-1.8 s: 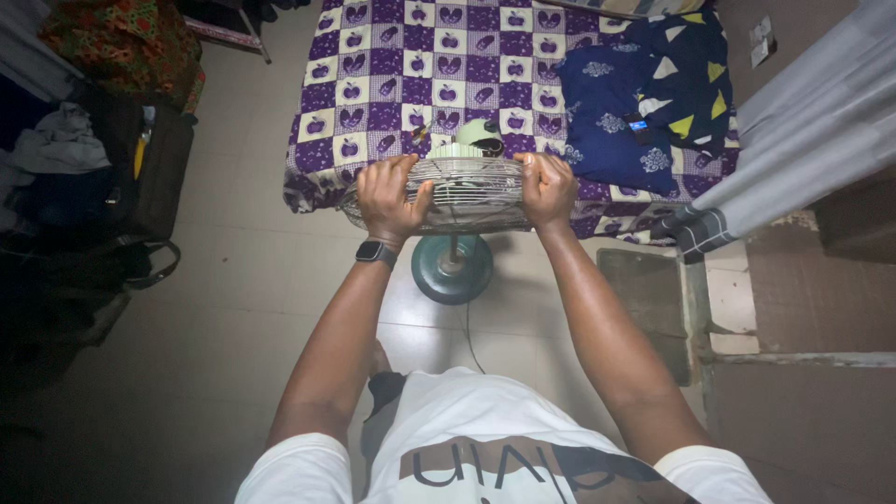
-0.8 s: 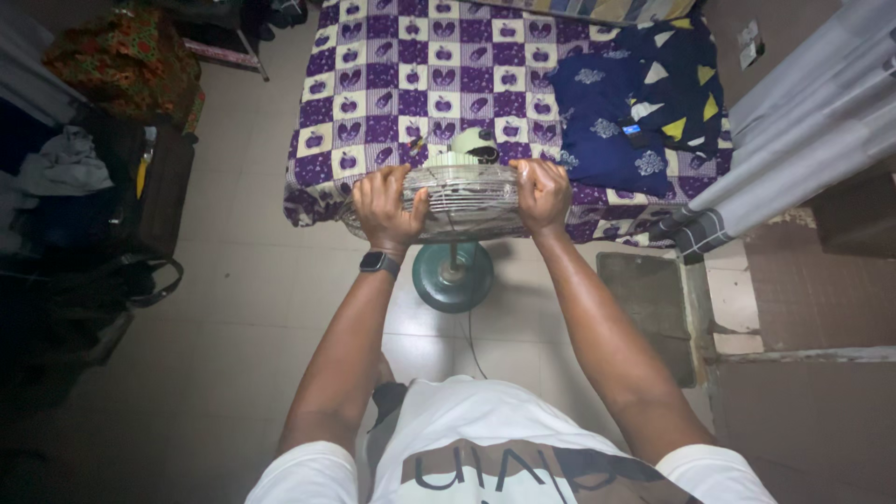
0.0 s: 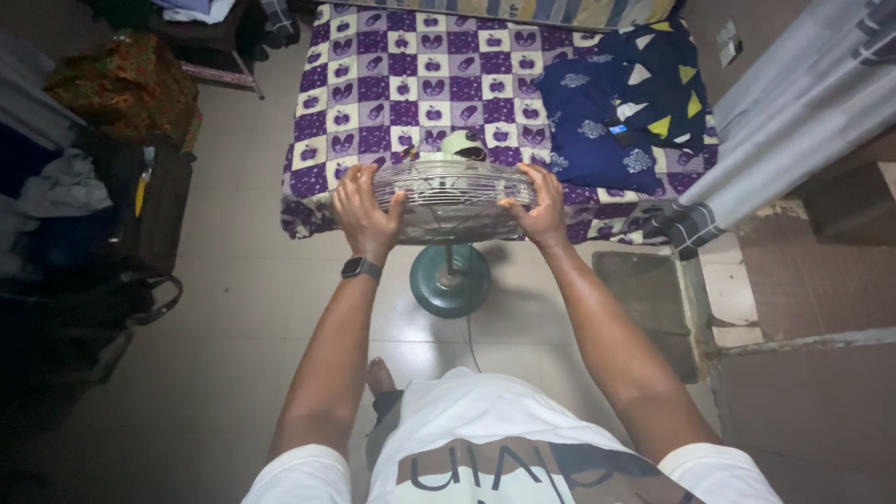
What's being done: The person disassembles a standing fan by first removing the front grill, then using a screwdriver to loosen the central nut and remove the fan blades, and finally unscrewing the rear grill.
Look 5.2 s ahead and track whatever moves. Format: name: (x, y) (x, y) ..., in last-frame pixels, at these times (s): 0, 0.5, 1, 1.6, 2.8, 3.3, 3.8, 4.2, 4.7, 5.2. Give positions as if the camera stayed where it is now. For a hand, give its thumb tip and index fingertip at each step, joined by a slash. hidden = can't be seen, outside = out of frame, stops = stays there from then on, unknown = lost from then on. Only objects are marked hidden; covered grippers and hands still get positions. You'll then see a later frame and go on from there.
round wire front fan grill: (448, 221) (446, 188) (424, 208) (422, 208) (426, 182) (434, 169) (434, 204) (419, 234) (405, 239) (409, 240)
green standing fan: (448, 168) (463, 143) (430, 146) (422, 152) (420, 124) (425, 118) (431, 150) (424, 175) (417, 182) (418, 180)
left hand: (403, 190)/(371, 167) (384, 208)/(352, 189) (336, 210)/(329, 202) (339, 187)/(345, 211) (335, 191)/(321, 191) (395, 177)/(363, 117) (415, 200)/(378, 155) (468, 218)/(437, 180) (486, 217)/(445, 192) (486, 206)/(447, 190)
right hand: (499, 202)/(523, 165) (517, 185)/(520, 173) (351, 170)/(367, 148) (342, 164)/(392, 156) (348, 139)/(382, 142) (378, 128)/(379, 115) (460, 163)/(460, 148) (495, 179)/(484, 173) (526, 192)/(528, 213) (528, 192)/(530, 212)

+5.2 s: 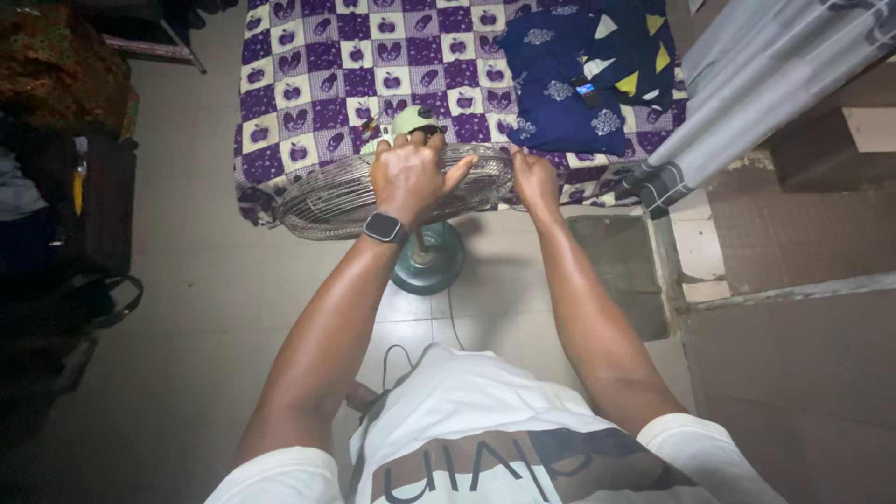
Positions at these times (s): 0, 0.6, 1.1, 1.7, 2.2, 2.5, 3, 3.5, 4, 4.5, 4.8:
round wire front fan grill: (398, 204) (402, 204) (396, 199) (376, 207) (405, 208) (417, 214) (450, 228) (472, 246) (460, 249) stops
green standing fan: (402, 140) (408, 136) (392, 140) (383, 151) (395, 154) (405, 163) (439, 176) (456, 186) (450, 188) stops
left hand: (477, 159)/(434, 146) (481, 162)/(443, 142) (453, 154)/(442, 143) (407, 195)/(379, 161) (343, 255)/(309, 223) (370, 285)/(362, 271) (348, 241)/(375, 230) (366, 233)/(387, 227) stops
right hand: (516, 148)/(518, 170) (512, 209)/(508, 215) (493, 166)/(488, 161) (441, 146)/(443, 142) (412, 158)/(408, 146) (417, 156)/(425, 158) (442, 180)/(450, 177) (470, 189)/(477, 189) stops

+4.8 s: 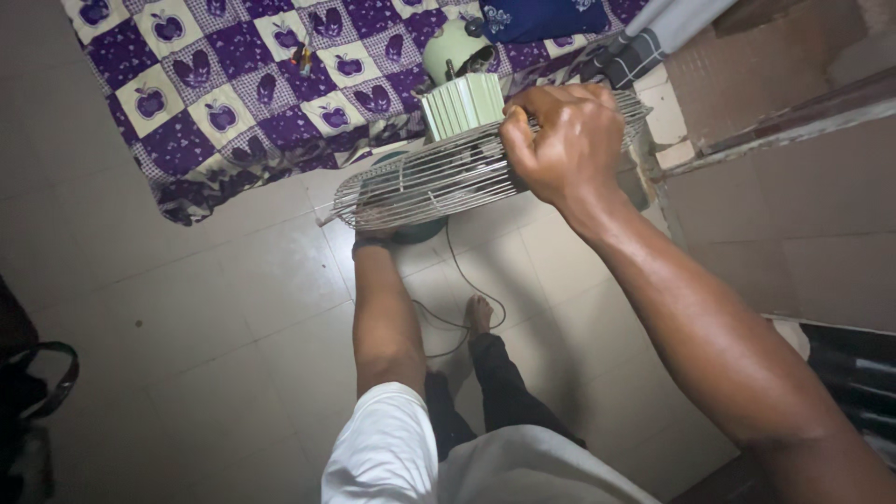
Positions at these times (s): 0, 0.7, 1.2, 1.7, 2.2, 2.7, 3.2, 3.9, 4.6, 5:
round wire front fan grill: (483, 179) (501, 163) (546, 149) (563, 181) (558, 185) (570, 194) (562, 195) (552, 194) (515, 229) (475, 287)
green standing fan: (463, 108) (489, 99) (566, 84) (627, 130) (600, 122) (615, 114) (600, 119) (569, 113) (578, 129) (512, 64)
left hand: (369, 171)/(388, 157) (356, 204)/(351, 190) (520, 133)/(493, 100) (519, 170)/(488, 144) (559, 200)/(515, 170) (599, 203)/(544, 174) (584, 202)/(531, 179) (523, 184)/(450, 144) (507, 217)/(427, 189) (483, 269)/(416, 216)
right hand: (514, 112)/(519, 113) (515, 105)/(525, 104) (527, 79)/(533, 64) (592, 140)/(603, 107) (616, 125)/(601, 125) (592, 132)/(577, 131) (576, 167)/(562, 165) (597, 171)/(576, 176) (566, 160)/(556, 183) (510, 182)/(511, 206)

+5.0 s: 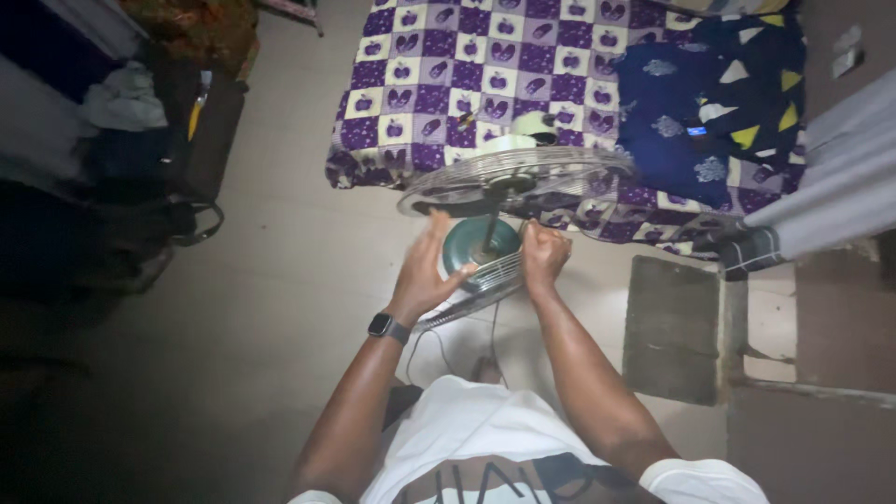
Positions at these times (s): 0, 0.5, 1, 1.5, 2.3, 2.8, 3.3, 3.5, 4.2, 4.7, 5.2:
round wire front fan grill: (473, 291) (378, 259) (309, 201) (386, 149) (407, 50) outside (468, 22) (538, 10) stops
yellow-handled screwdriver: (468, 119) (468, 119) (468, 119) (468, 119) (468, 119) (468, 119) (468, 119) (510, 97) (473, 132) (475, 97) (480, 144)
left hand: (475, 269)/(441, 214) (357, 255)/(339, 256) (301, 188)/(287, 168) (312, 122)/(296, 94) (349, 9)/outside (377, 1)/outside (405, 27)/(418, 8) (409, 38)/(420, 28) (411, 34)/(420, 26) (384, 38)/(404, 31) (380, 94)/(406, 96)
right hand: (531, 222)/(529, 244) (398, 217)/(407, 221) (328, 196)/(340, 181) (356, 140)/(369, 127) (383, 14)/(396, 9) (418, 4)/(424, 5) (425, 45)/(429, 48) (500, 62)/(503, 65) (457, 91)/(460, 89) (441, 34)/(436, 42) (394, 93)/(427, 86)

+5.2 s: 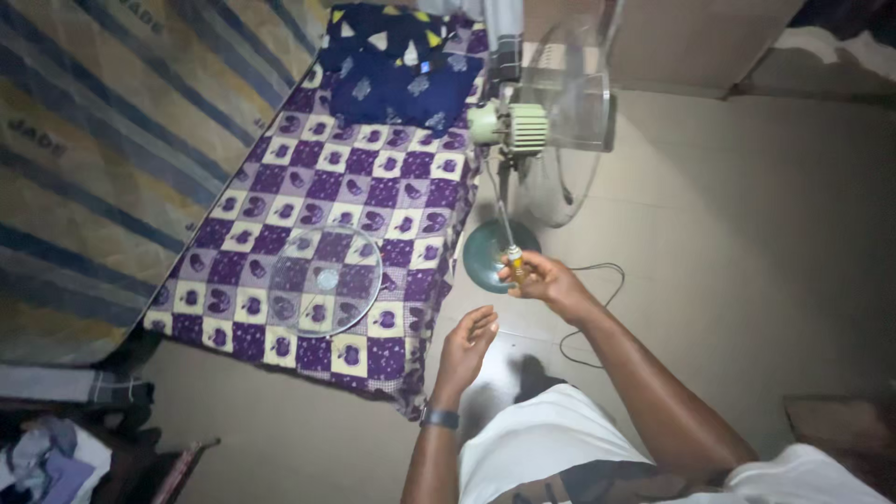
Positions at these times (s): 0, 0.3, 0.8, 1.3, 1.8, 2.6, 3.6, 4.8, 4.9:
yellow-handled screwdriver: (515, 259) (582, 223) (648, 185) (650, 152) (630, 127) (576, 158) (585, 150) (538, 157) (538, 160)
green standing fan: (525, 129) (525, 129) (525, 129) (525, 129) (525, 129) (596, 94) (591, 127) (566, 144) (569, 144)
left hand: (493, 328)/(488, 309) (556, 295)/(551, 278) (661, 223)/(650, 211) (683, 185)/(668, 178) (678, 111)/(644, 96) (659, 142)/(619, 165) (637, 151)/(599, 165) (602, 196)/(590, 201) (602, 194)/(591, 199)
right hand: (515, 289)/(504, 261) (592, 247)/(586, 224) (686, 189)/(672, 168) (693, 142)/(676, 133) (673, 98)/(653, 95) (629, 111)/(600, 110) (654, 91)/(626, 94) (587, 110)/(576, 105) (587, 112)/(577, 108)

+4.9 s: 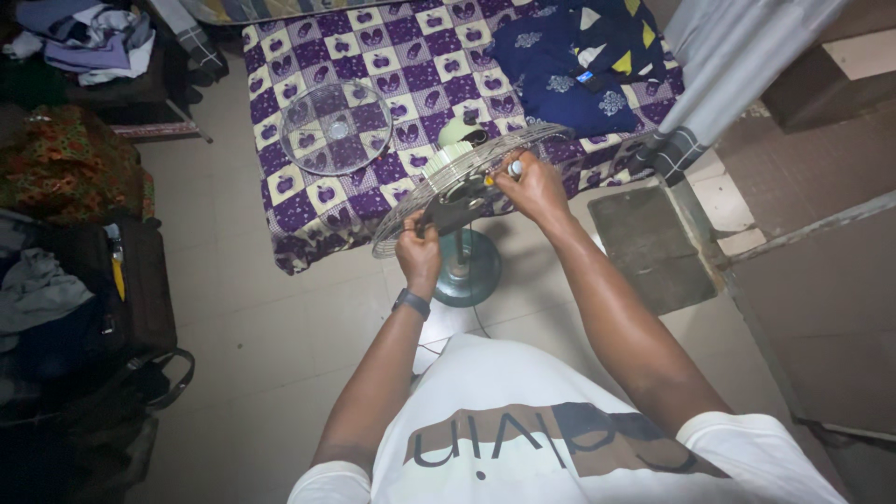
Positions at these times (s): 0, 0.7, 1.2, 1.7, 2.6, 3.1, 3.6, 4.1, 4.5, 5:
yellow-handled screwdriver: (498, 176) (500, 173) (499, 178) (491, 176) (506, 177) (492, 196) (500, 197) (482, 208) (488, 187) (486, 195)
green standing fan: (452, 162) (452, 163) (453, 164) (444, 172) (453, 177) (451, 181) (444, 181) (435, 183) (448, 175) (442, 170)
left hand: (431, 221)/(426, 213) (435, 225)/(432, 211) (439, 225)/(435, 209) (447, 227)/(447, 205) (452, 241)/(452, 222) (447, 236)/(446, 216) (446, 241)/(445, 226) (447, 234)/(449, 217) (443, 231)/(446, 208) (440, 234)/(442, 210)
right hand: (499, 175)/(509, 168) (498, 175)/(509, 165) (489, 183)/(504, 171) (481, 180)/(499, 174) (500, 180)/(494, 176) (481, 197)/(499, 184) (492, 201)/(515, 197) (482, 214)/(502, 207) (480, 191)/(492, 181) (485, 207)/(504, 193)

